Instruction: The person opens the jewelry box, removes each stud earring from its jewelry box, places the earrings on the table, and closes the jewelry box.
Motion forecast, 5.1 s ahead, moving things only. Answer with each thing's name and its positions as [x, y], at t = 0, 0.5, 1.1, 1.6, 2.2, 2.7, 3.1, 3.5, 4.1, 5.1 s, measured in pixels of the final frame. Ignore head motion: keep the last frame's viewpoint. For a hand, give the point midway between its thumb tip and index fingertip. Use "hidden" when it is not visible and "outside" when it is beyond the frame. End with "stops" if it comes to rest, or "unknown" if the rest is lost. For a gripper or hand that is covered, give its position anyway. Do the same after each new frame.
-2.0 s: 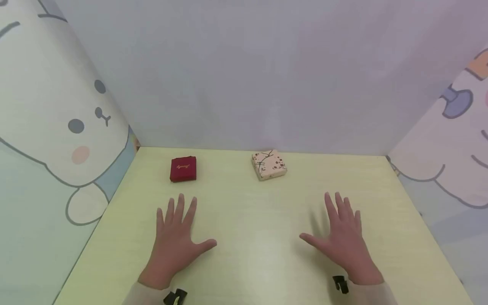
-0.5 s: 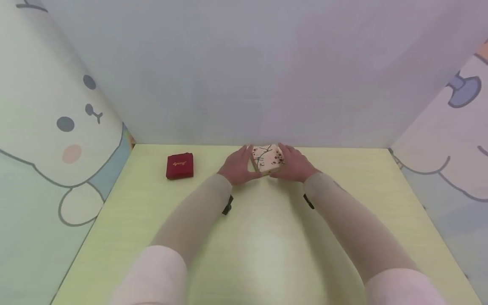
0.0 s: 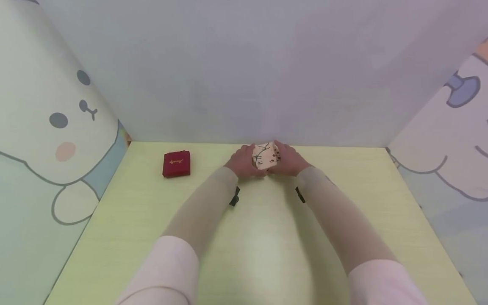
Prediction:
floral jewelry box lid: [266, 156] [266, 154] [258, 163] [251, 181] [249, 195] [252, 199] [253, 198] [253, 198] [252, 199] [261, 189]
left hand: [260, 158] [260, 159] [250, 167] [239, 184] [236, 197] [239, 200] stops
right hand: [272, 155] [271, 155] [262, 163] [253, 180] [252, 195] [253, 203] [255, 202] [254, 203] [252, 204] [263, 194]

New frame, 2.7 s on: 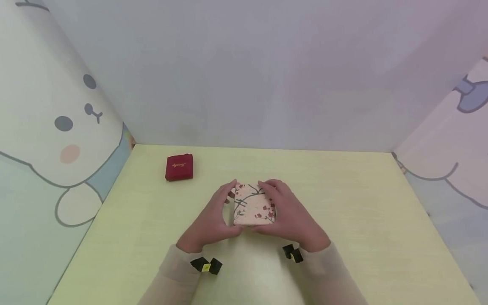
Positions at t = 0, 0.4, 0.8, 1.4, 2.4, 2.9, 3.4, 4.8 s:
floral jewelry box lid: [254, 204] [255, 204] [255, 203] [253, 205] [263, 194] [270, 185] [275, 169] [282, 165]
jewelry box base with black lining: hidden hidden hidden hidden [242, 207] [251, 208] stops
right hand: [255, 208] [257, 207] [256, 208] [254, 209] [265, 199] [272, 190] [277, 175] [286, 167]

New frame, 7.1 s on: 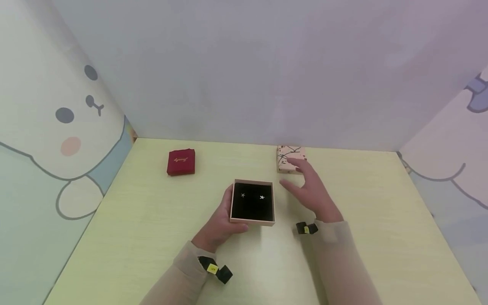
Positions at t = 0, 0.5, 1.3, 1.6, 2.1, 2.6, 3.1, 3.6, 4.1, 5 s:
right hand: [285, 170] [276, 180] [261, 194] [261, 195] [260, 197] [260, 200] [261, 203] [263, 201] [267, 197] [285, 181]

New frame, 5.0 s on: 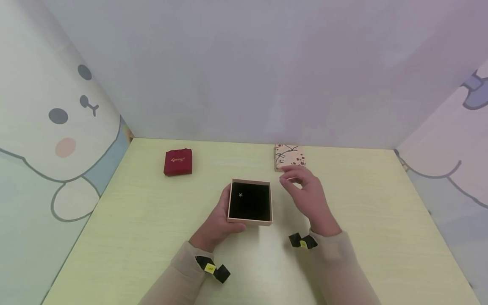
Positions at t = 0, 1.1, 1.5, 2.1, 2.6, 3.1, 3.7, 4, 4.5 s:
right hand: [283, 180] [299, 172] [299, 175] [298, 181] [298, 180] [298, 176] [292, 170] [281, 174] [260, 186]

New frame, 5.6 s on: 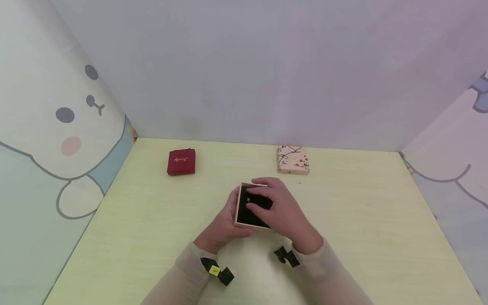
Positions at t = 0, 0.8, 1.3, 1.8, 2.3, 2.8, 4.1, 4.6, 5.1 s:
star stud earring: [248, 199] [247, 201] [249, 203] [250, 202] [254, 199] [282, 183] hidden hidden hidden
right hand: [247, 201] [249, 206] [251, 208] [252, 207] [257, 203] [285, 185] [292, 184] stops

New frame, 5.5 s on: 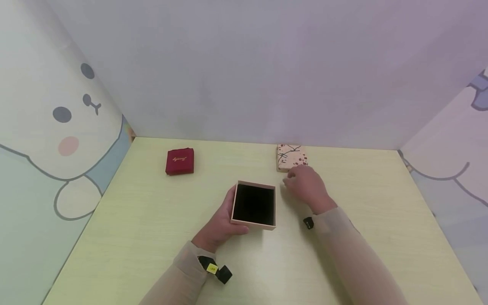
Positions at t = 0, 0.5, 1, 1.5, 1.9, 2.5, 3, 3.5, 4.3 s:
right hand: [288, 181] [296, 168] [295, 151] [289, 153] [287, 156] [288, 158] [289, 157] [288, 159] [285, 170]

